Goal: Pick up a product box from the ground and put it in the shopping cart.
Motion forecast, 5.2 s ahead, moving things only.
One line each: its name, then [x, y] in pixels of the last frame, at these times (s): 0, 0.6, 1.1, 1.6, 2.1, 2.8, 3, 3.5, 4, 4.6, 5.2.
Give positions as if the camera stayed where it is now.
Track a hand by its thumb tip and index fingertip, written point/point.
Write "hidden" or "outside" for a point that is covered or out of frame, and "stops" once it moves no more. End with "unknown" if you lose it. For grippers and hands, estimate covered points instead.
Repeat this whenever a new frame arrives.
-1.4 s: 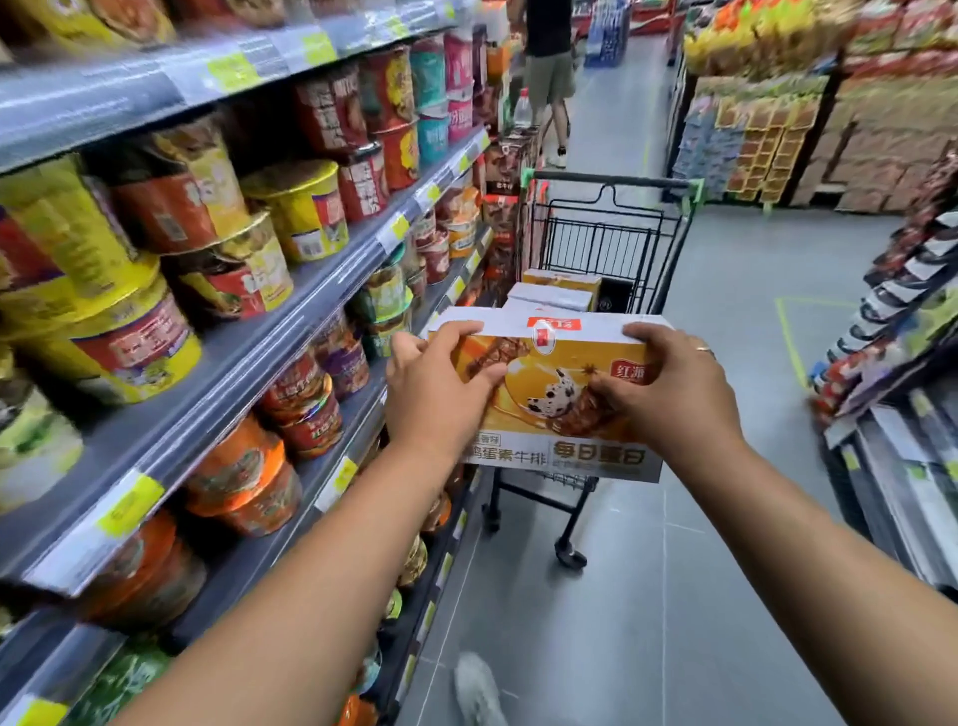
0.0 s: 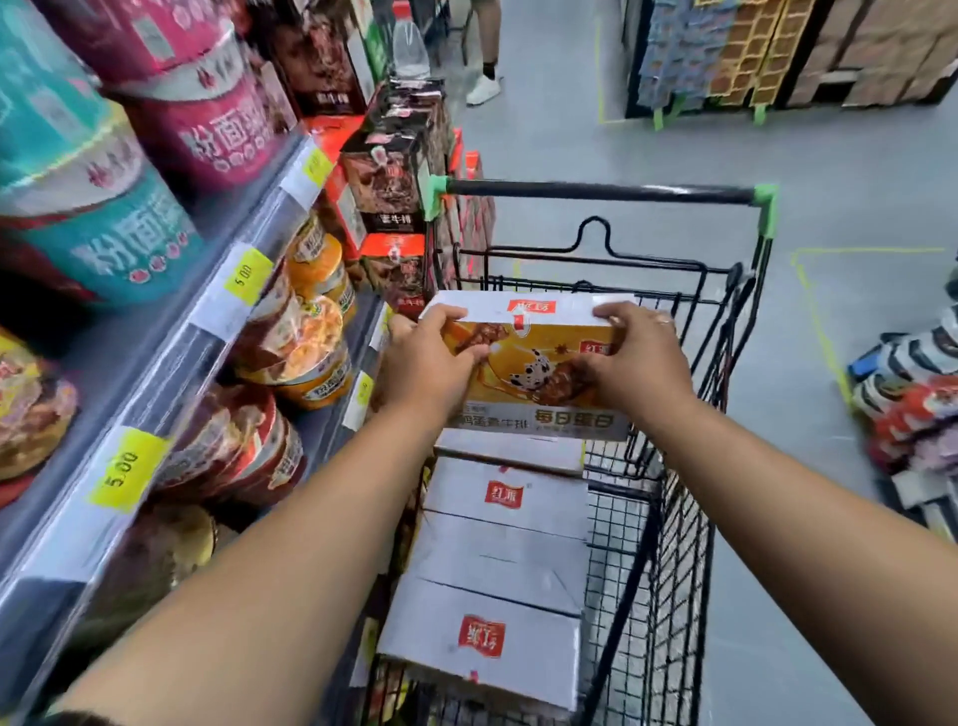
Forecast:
yellow and white snack box: [527, 365] [529, 344] [532, 343] [523, 346] [523, 346] hidden hidden hidden hidden hidden hidden
left hand: [496, 338]/[465, 310] [483, 332]/[482, 310] [497, 345]/[485, 300] [696, 476]/[679, 378] outside unknown
right hand: [571, 351]/[593, 307] [574, 337]/[579, 316] [574, 352]/[593, 303] [692, 468]/[751, 397] outside unknown

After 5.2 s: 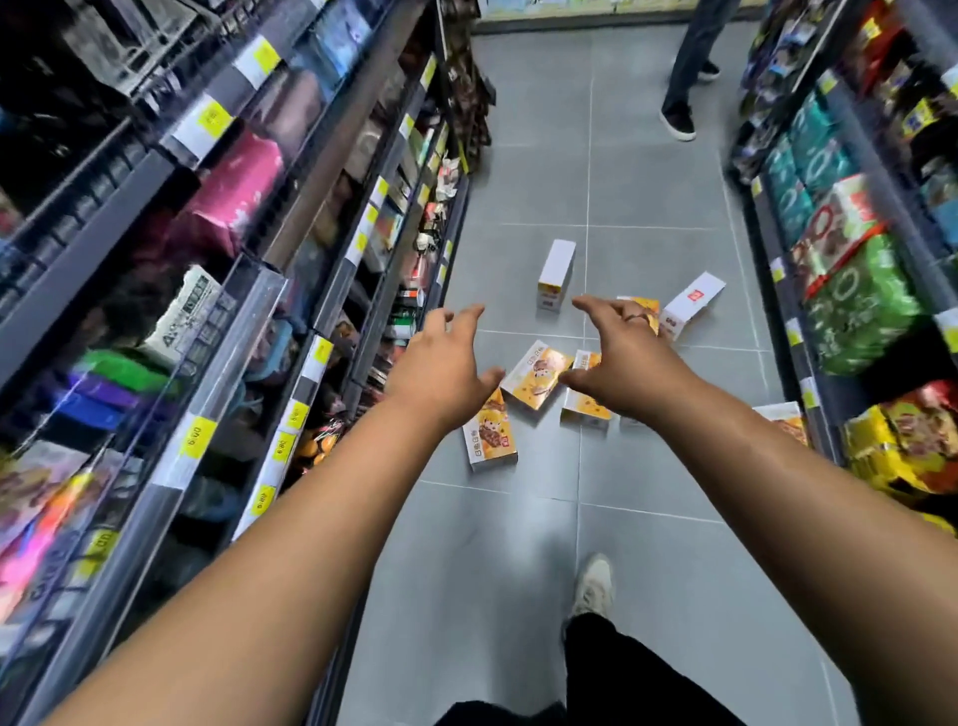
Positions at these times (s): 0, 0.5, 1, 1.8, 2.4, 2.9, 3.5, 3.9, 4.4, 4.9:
yellow and white snack box: [489, 431] [489, 431] [489, 431] [487, 425] [493, 375] [584, 283] [787, 383] outside hidden hidden
left hand: [500, 360]/[474, 295] [461, 325]/[448, 289] [465, 374]/[459, 349] [487, 417]/[477, 394] [488, 364]/[462, 344] [567, 269]/[525, 248] [773, 335]/[727, 274] outside unknown
right hand: [563, 368]/[575, 291] [507, 329]/[539, 295] [495, 398]/[527, 387] [486, 439]/[507, 438] [505, 387]/[532, 370] [616, 301]/[657, 271] [834, 424]/outside outside unknown

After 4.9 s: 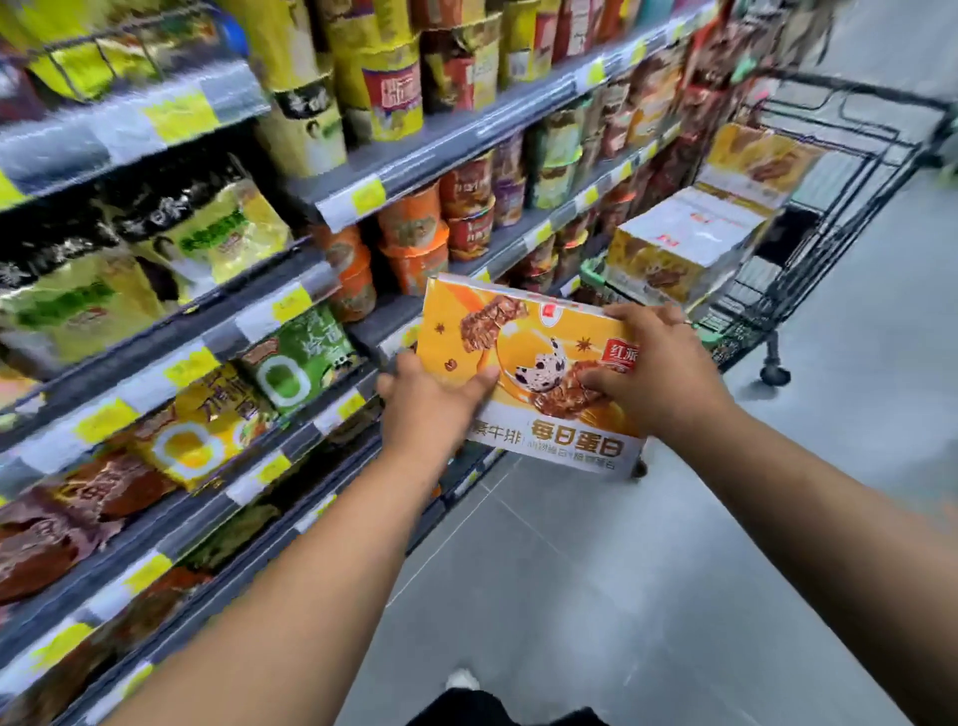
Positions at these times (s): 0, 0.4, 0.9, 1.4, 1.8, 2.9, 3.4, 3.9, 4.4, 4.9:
yellow and white snack box: [531, 374] [658, 285] [724, 210] [727, 182] [733, 184] [737, 182] [729, 176] [729, 176] hidden hidden
left hand: [495, 361]/[433, 360] [638, 248]/[584, 249] [737, 153]/[668, 173] [722, 139]/[680, 145] [724, 149]/[692, 151] [736, 143]/[715, 123] [806, 149]/[808, 115] outside outside unknown
right hand: [577, 369]/[601, 305] [710, 256]/[750, 211] [782, 172]/[819, 134] [769, 147]/[797, 122] [770, 152]/[791, 130] [759, 167]/[785, 143] [800, 166]/[845, 143] [951, 247]/outside outside unknown

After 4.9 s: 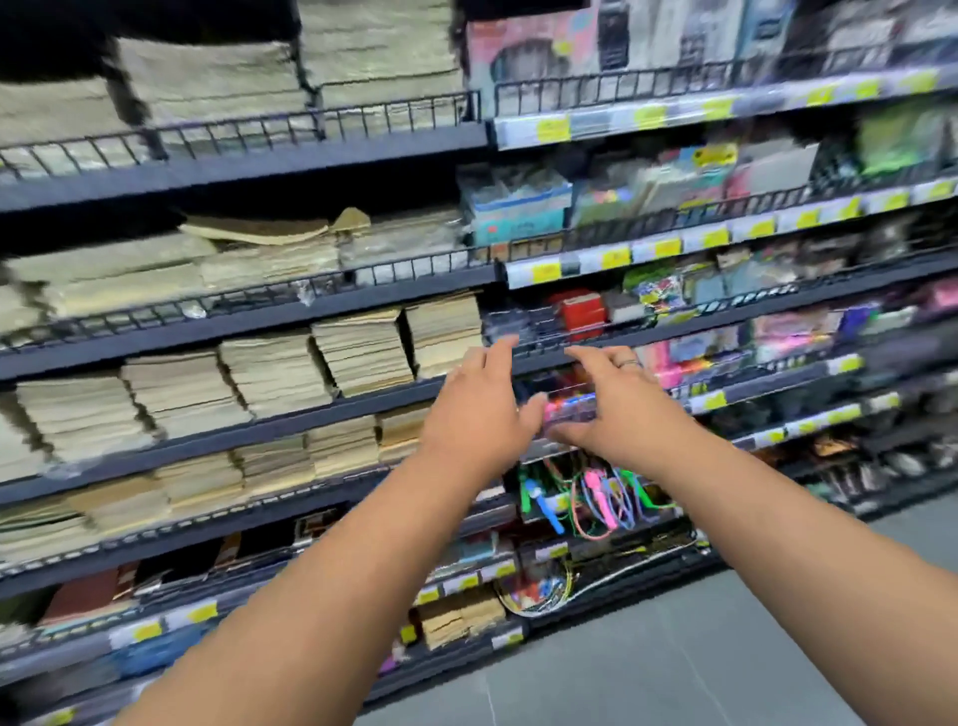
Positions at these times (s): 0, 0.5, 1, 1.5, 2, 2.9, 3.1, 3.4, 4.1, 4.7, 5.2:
left hand: [552, 379]/[522, 319] outside outside outside outside outside outside outside outside outside outside
right hand: [545, 419]/[570, 334] outside outside outside outside outside outside outside outside outside outside

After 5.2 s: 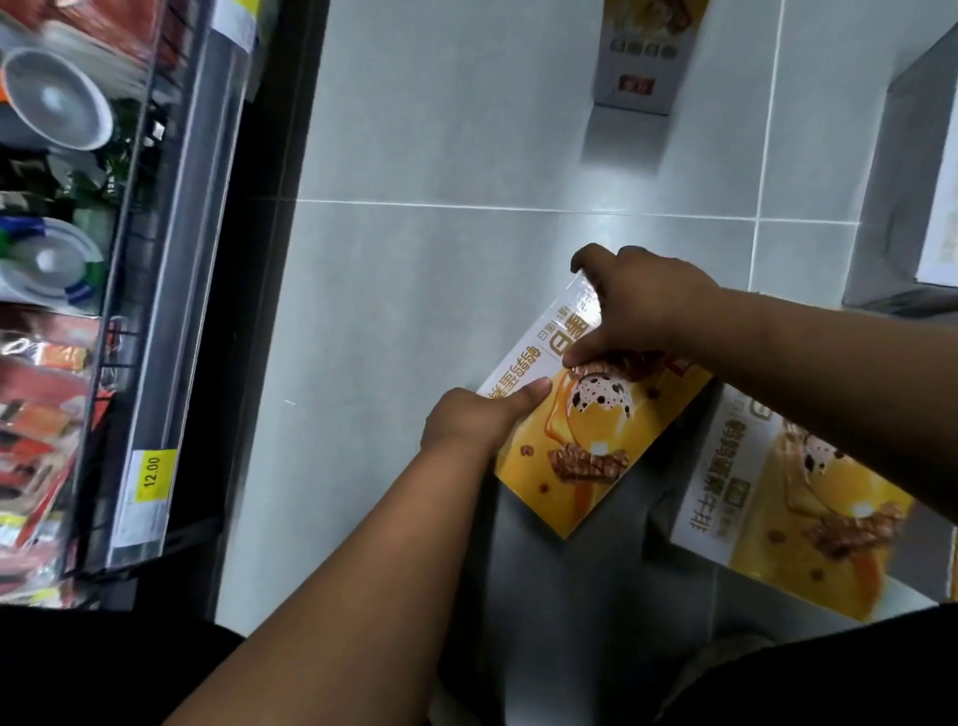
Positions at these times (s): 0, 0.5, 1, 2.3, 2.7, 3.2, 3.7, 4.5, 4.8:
yellow and white snack box: [591, 404] [583, 252] hidden hidden hidden hidden hidden hidden hidden
left hand: [554, 377]/[503, 406] [534, 188]/[445, 187] unknown
right hand: [561, 365]/[579, 269] [573, 192]/[662, 73] unknown

